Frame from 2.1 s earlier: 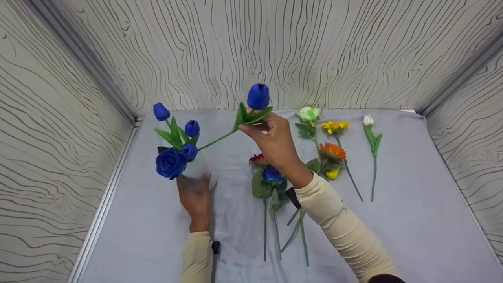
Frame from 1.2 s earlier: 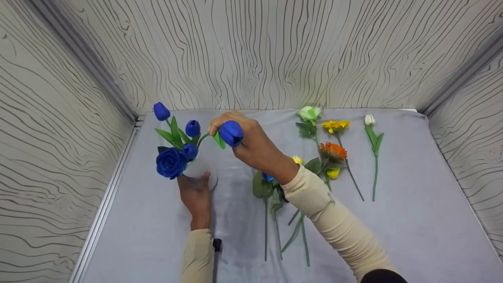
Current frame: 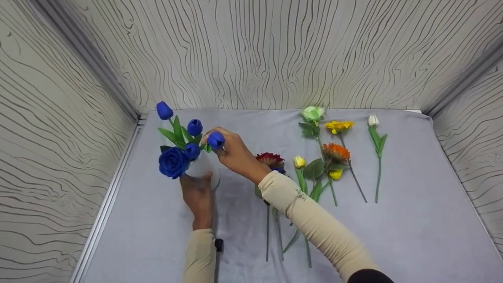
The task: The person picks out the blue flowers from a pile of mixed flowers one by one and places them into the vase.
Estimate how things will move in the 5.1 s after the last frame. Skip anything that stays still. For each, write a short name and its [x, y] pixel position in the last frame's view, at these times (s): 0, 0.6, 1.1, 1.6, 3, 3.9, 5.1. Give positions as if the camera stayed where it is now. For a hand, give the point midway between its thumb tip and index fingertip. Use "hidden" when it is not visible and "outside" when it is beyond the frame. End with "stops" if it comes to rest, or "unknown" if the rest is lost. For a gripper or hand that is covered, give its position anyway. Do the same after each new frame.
blue tulip: [215, 141] [215, 142] [210, 149] [206, 148] stops
blue rose: [276, 176] [276, 176] [276, 176] [276, 176] hidden [282, 175] [281, 130]
left hand: [202, 175] [202, 175] [201, 175] [201, 175] [230, 188] [287, 219] [253, 194]
right hand: [212, 151] [211, 153] [209, 158] [208, 157] [264, 169] [287, 199] [274, 163]

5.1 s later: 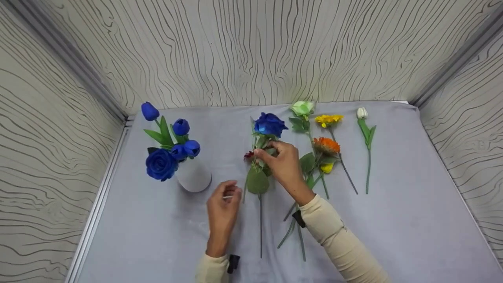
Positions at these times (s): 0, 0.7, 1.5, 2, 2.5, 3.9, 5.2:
blue rose: [269, 127] [263, 116] [231, 140] [203, 149] [198, 154] [187, 160] [177, 153]
left hand: [245, 192] [193, 187] [190, 176] stops
right hand: [264, 160] [239, 144] [218, 158] [201, 163] [200, 169] [199, 175] [190, 171]

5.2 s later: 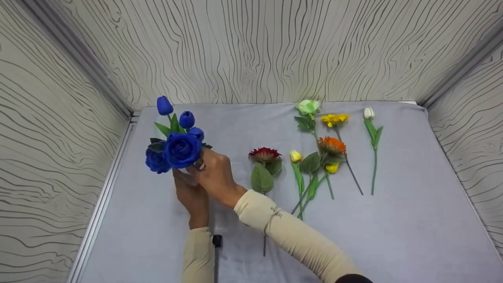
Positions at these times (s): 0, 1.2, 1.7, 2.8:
right hand: [195, 168] [202, 175] stops

